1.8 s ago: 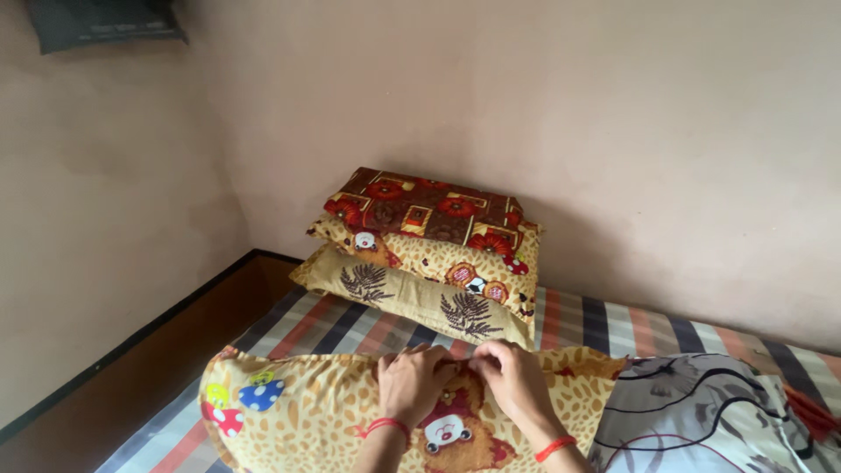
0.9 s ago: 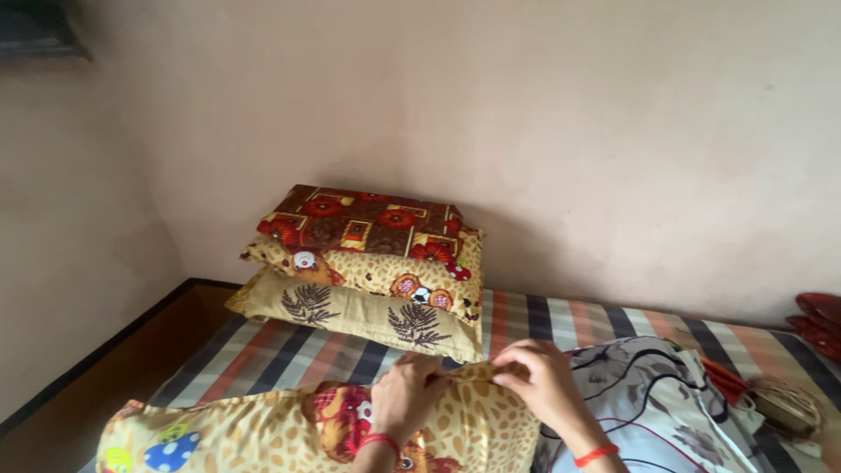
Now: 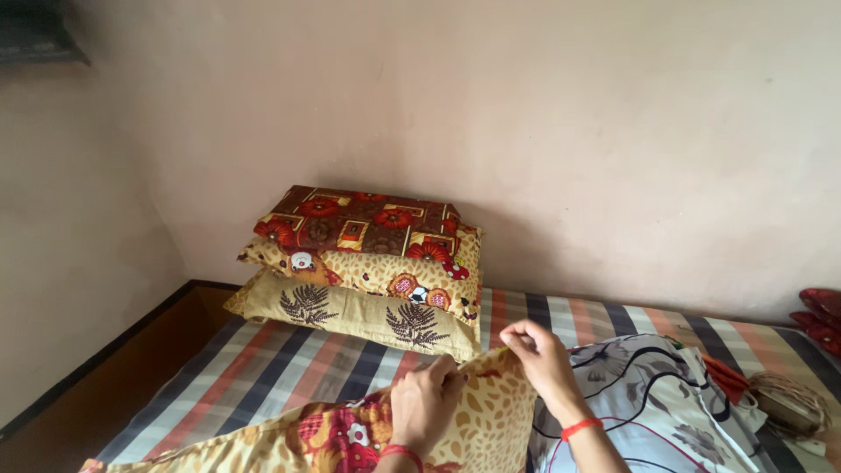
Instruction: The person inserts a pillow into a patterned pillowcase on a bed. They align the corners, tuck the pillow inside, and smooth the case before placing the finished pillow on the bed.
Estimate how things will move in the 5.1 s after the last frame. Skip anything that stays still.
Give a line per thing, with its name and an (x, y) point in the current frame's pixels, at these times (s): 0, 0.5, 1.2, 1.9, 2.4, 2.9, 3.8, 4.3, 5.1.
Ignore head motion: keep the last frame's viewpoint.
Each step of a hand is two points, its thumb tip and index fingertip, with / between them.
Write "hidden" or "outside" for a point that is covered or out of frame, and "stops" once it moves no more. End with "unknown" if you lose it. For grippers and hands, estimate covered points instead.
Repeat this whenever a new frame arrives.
pillow in yellow spotted teddy-bear pillowcase: (368, 434) (393, 435) (425, 420) (426, 423) (354, 426) (344, 421) (354, 423) (352, 425) (340, 409)
left hand: (459, 375)/(451, 380) (474, 369)/(469, 372) (457, 358)/(458, 371) (462, 364)/(460, 377) (417, 403)/(398, 376) (294, 388)/(292, 391) (206, 389)/(195, 399) (201, 389)/(202, 416) (219, 360)/(211, 381)
right hand: (505, 339)/(507, 337) (547, 364)/(532, 359) (522, 342)/(515, 355) (512, 352)/(512, 363) (475, 340)/(476, 342) (430, 337)/(426, 338) (467, 318)/(475, 331) (355, 380)/(357, 358) (389, 371)/(385, 348)

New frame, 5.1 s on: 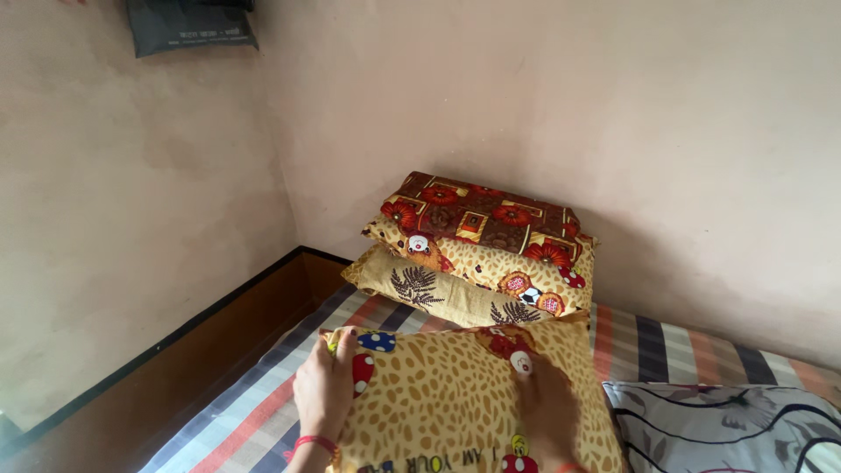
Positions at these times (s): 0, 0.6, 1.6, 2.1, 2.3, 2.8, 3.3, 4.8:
pillow in yellow spotted teddy-bear pillowcase: (453, 405) (474, 391) (507, 376) (506, 370) (492, 374) (502, 365) (491, 354) (502, 336)
left hand: (350, 332)/(337, 349) (389, 303)/(374, 329) (405, 284)/(397, 289) (439, 252)/(430, 283) (425, 268)/(438, 289) (440, 293)/(449, 302) (418, 277)/(432, 300) (506, 328)/(502, 257)
right hand: (504, 378)/(502, 354) (520, 346)/(528, 328) (575, 312)/(579, 331) (456, 322)/(474, 277) (469, 305)/(484, 270) (508, 273)/(513, 275) (485, 319)/(500, 333) (534, 266)/(532, 280)

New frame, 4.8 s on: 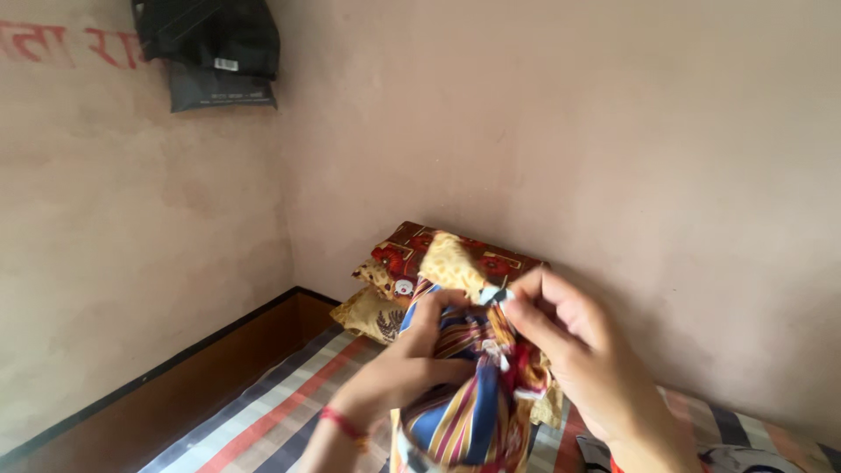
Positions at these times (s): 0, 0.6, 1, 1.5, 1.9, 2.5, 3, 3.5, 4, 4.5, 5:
pillow in yellow spotted teddy-bear pillowcase: (467, 368) (499, 351) (485, 373) (458, 383) (456, 381) (457, 378) (485, 368) (482, 361) (505, 359) (501, 359) (503, 369)
left hand: (471, 362)/(472, 300) (471, 332)/(475, 320) (429, 324)/(444, 336) (428, 277)/(423, 299) (409, 295)/(416, 318) (403, 308)/(420, 313) (420, 310)/(432, 318) (413, 273)/(419, 290) (410, 297)/(422, 308) (439, 282)/(440, 284) (518, 382)/(505, 301)
right hand: (493, 308)/(493, 320) (438, 369)/(443, 366) (514, 298)/(521, 302) (484, 270)/(495, 291) (461, 280)/(474, 305) (466, 279)/(478, 294) (464, 316)/(487, 313) (460, 278)/(474, 295) (486, 251)/(509, 275) (545, 434)/(529, 372) (538, 384)/(545, 355)

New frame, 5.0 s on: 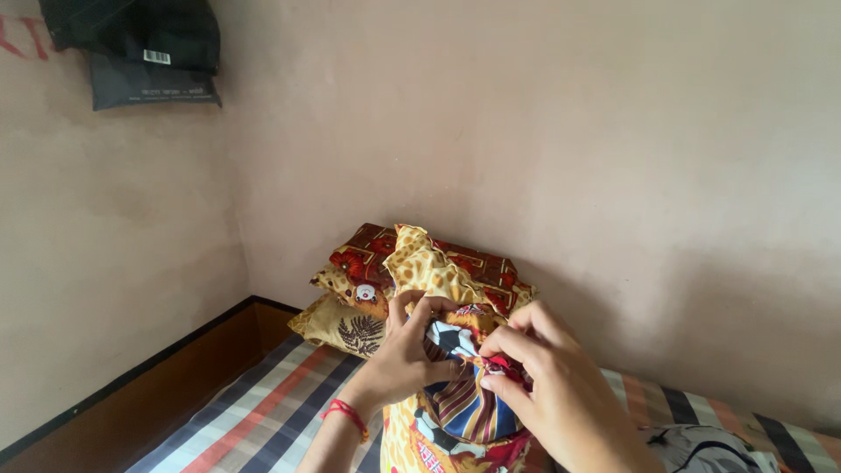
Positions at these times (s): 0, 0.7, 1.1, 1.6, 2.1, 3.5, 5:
pillow in yellow spotted teddy-bear pillowcase: (453, 368) (457, 356) (447, 352) (448, 353) (434, 353) (434, 371) (400, 371)
left hand: (469, 380)/(456, 298) (462, 360)/(432, 327) (402, 346)/(410, 330) (409, 342)/(409, 351) (395, 305)/(387, 331) (372, 311)/(379, 329) (350, 306)/(370, 320)
right hand: (486, 383)/(493, 352) (447, 443)/(453, 436) (421, 429)/(437, 429) (380, 426)/(394, 417) (362, 437)/(369, 437) (417, 294)/(434, 305) (381, 278)/(403, 295)

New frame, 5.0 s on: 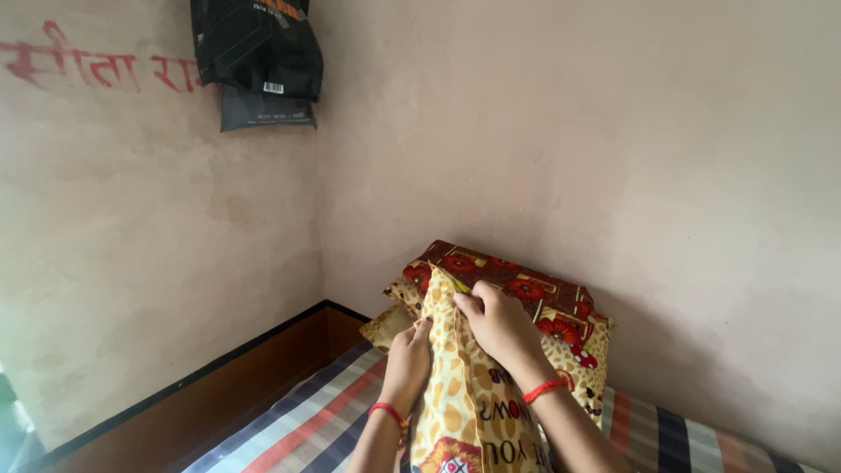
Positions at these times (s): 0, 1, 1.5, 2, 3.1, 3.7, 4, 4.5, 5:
pillow in yellow spotted teddy-bear pillowcase: (470, 388) (439, 401) (457, 395) (471, 404) (496, 405) (503, 399) (506, 398) (511, 397) (520, 395)
left hand: (423, 320)/(440, 335) (409, 322)/(409, 322) (431, 336)/(432, 338) (432, 327)/(429, 346) (462, 344)/(452, 375) (470, 348)/(463, 381) (466, 360)/(458, 379) (480, 364)/(482, 383) (475, 371)/(463, 402)
right hand: (458, 294)/(477, 312) (438, 326)/(445, 343) (446, 303)/(451, 309) (469, 295)/(486, 301) (509, 282)/(530, 287) (490, 312)/(495, 333) (501, 310)/(509, 322) (478, 334)/(488, 354) (494, 329)/(498, 340)

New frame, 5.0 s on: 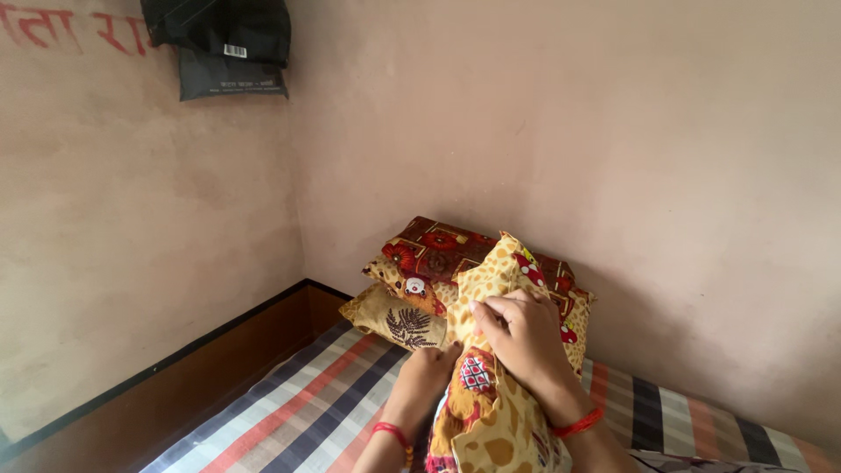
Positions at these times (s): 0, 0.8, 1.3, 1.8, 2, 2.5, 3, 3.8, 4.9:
pillow in yellow spotted teddy-bear pillowcase: (499, 371) (493, 366) (500, 362) (508, 368) (512, 368) (508, 370) (501, 368) (480, 370) (530, 377)
left hand: (455, 346)/(443, 377) (454, 334)/(447, 344) (455, 371)/(461, 350) (471, 380)/(458, 354) (482, 373)/(473, 348) (430, 342)/(450, 349) (447, 329)/(457, 339) (450, 305)/(439, 319) (476, 335)/(489, 341)
right hand: (473, 305)/(477, 317) (457, 331)/(463, 333) (461, 355)/(463, 355) (453, 352)/(464, 353) (445, 347)/(459, 352) (410, 394)/(437, 376) (428, 413)/(437, 365) (444, 413)/(443, 405) (508, 291)/(540, 260)

